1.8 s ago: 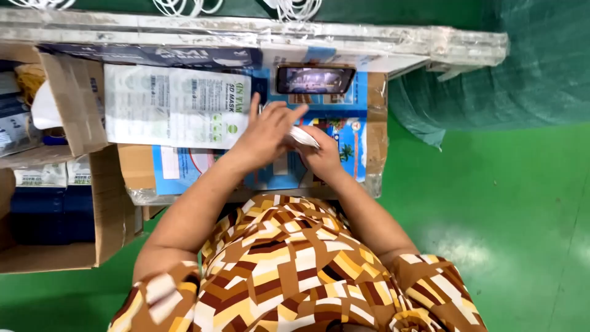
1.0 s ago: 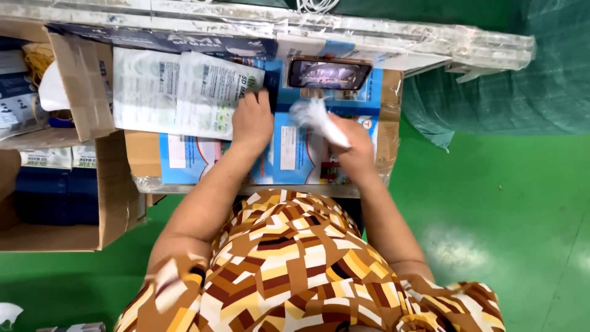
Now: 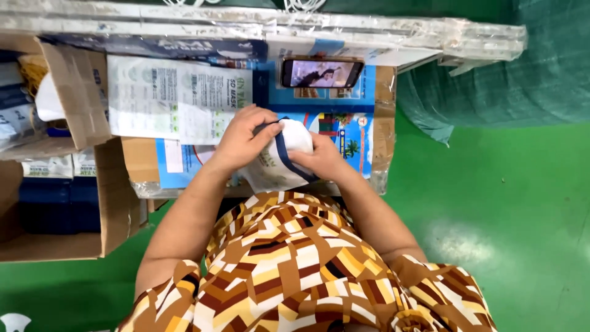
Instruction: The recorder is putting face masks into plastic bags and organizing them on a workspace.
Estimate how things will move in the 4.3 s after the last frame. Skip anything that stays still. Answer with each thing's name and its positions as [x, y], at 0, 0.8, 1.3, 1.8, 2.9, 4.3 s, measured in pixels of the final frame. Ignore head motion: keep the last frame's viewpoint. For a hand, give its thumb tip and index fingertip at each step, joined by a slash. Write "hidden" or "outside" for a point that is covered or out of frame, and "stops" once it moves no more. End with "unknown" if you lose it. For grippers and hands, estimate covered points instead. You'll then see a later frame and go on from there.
stack of white face masks: [304, 5] [304, 5] [304, 5] [310, 11] [311, 144] [306, 129]
white and navy plastic mask bag: [275, 164] [286, 163] [456, 37] hidden hidden hidden
white and navy plastic mask bag: [219, 104] [219, 104] [219, 104] [219, 104] [219, 104] [261, 122]
left hand: [278, 130]/[275, 127] [291, 146]/[288, 140] unknown
right hand: [292, 155]/[289, 140] [301, 143]/[299, 139] [509, 58]/[501, 42] [388, 110]/[391, 90] [324, 147]/[317, 132] [297, 144]/[296, 128]

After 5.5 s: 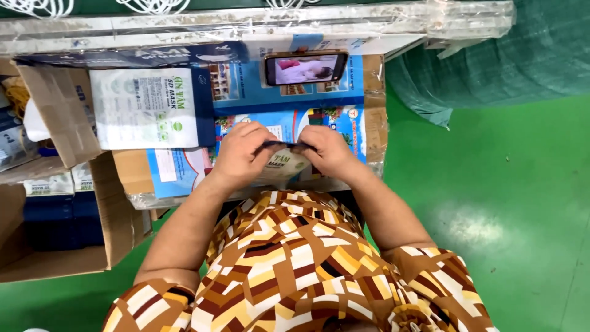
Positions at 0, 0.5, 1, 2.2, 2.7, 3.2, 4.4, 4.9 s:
stack of white face masks: [290, 3] [290, 3] hidden [289, 135] [321, 179] [285, 155] hidden hidden
white and navy plastic mask bag: [152, 108] [152, 108] [152, 108] [152, 108] [127, 116] [135, 117] [260, 174] [264, 169]
right hand: [297, 151]/[299, 145] outside [349, 115]/[356, 87] [283, 150]/[292, 116] [316, 160]/[302, 152] [292, 162]/[285, 149] [283, 170]/[276, 163] [287, 143]/[284, 138]

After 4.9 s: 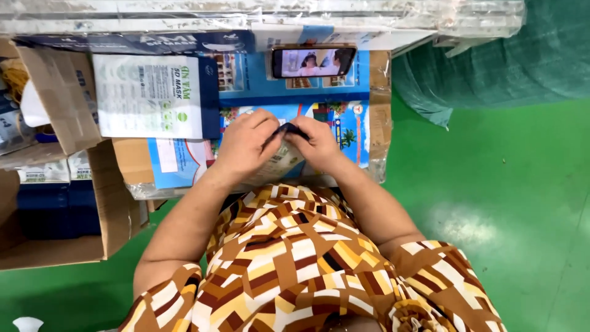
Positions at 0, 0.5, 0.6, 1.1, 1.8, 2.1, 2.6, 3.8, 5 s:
stack of white face masks: outside outside outside [282, 55] [297, 105] [297, 104] [294, 114] [286, 139] [294, 113]
single white face mask: hidden hidden hidden hidden [302, 166] [309, 168] [253, 103] hidden hidden
white and navy plastic mask bag: [157, 97] [157, 97] [157, 97] [157, 97] [157, 97] [157, 97] [157, 97] [157, 97] [230, 104]
right hand: [291, 138]/[288, 133] outside [526, 52]/[521, 23] [352, 108]/[354, 79] [298, 122]/[303, 109] [303, 117]/[307, 108] [298, 127]/[300, 111] [283, 143]/[279, 130] [281, 120]/[287, 111]

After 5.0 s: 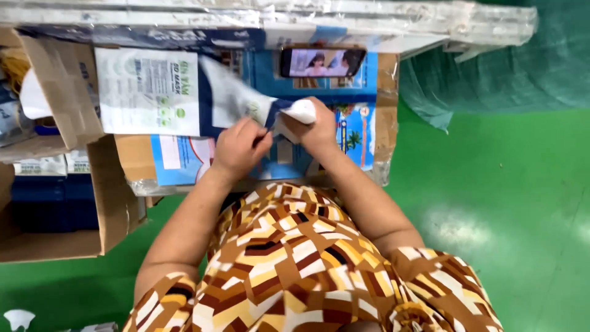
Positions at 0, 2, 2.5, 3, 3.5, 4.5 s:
stack of white face masks: hidden hidden [288, 119] [406, 201] [275, 152] hidden
white and navy plastic mask bag: [152, 92] [152, 92] [152, 92] [147, 89] [165, 96] [316, 138]
right hand: [285, 119]/[291, 110] [391, 96]/[391, 80] [288, 136]/[301, 97] [338, 151]/[327, 138] [291, 147]/[283, 132] [275, 149]/[271, 140]

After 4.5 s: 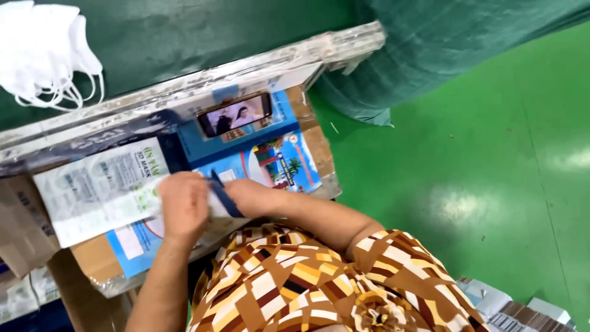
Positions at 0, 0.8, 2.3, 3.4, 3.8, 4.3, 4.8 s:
stack of white face masks: [46, 48] [46, 48] [227, 182] [228, 165] [229, 177] hidden hidden
white and navy plastic mask bag: [214, 197] [266, 20] hidden hidden hidden hidden hidden
white and navy plastic mask bag: [124, 183] [124, 183] [124, 183] [160, 174] [169, 196] [218, 213] [207, 210]
left hand: [200, 186]/[199, 185] [117, 124]/[64, 100] [196, 198]/[191, 172] [193, 194]/[186, 198] [213, 196]/[208, 201] [199, 187]/[197, 188] [192, 192]/[187, 188]
right hand: [222, 206]/[215, 200] [331, 43]/[328, 23] [247, 191]/[227, 183] [215, 174]/[215, 163] [222, 187]/[220, 178] [229, 206]/[221, 200] [220, 194]/[217, 180]

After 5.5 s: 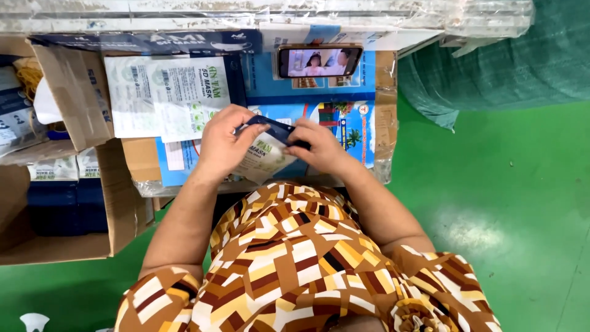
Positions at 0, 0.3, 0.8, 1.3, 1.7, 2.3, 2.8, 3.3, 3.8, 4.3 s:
stack of white face masks: hidden hidden hidden outside [284, 86] [287, 126] [435, 214] [271, 158] [287, 114] hidden
white and navy plastic mask bag: [194, 95] [194, 95] [194, 95] [194, 95] [194, 95] [194, 95] [185, 100] [195, 92] [238, 99] [338, 135]
white and navy plastic mask bag: hidden hidden hidden hidden hidden hidden hidden hidden [255, 71] [278, 83]
left hand: [264, 129]/[258, 126] [266, 136]/[262, 132] [269, 133]/[267, 128] outside [271, 118]/[271, 76] [278, 141]/[281, 95] [242, 110]/[230, 89] [239, 102]/[231, 107] [269, 125]/[266, 122] [284, 125]/[279, 123]
right hand: [287, 155]/[289, 142] [286, 161]/[283, 152] [289, 138]/[288, 134] [546, 49]/[546, 20] [302, 105]/[307, 68] [281, 140]/[285, 116] [322, 134]/[313, 123] [290, 151]/[284, 132] [280, 135]/[275, 125] [276, 148]/[269, 139]

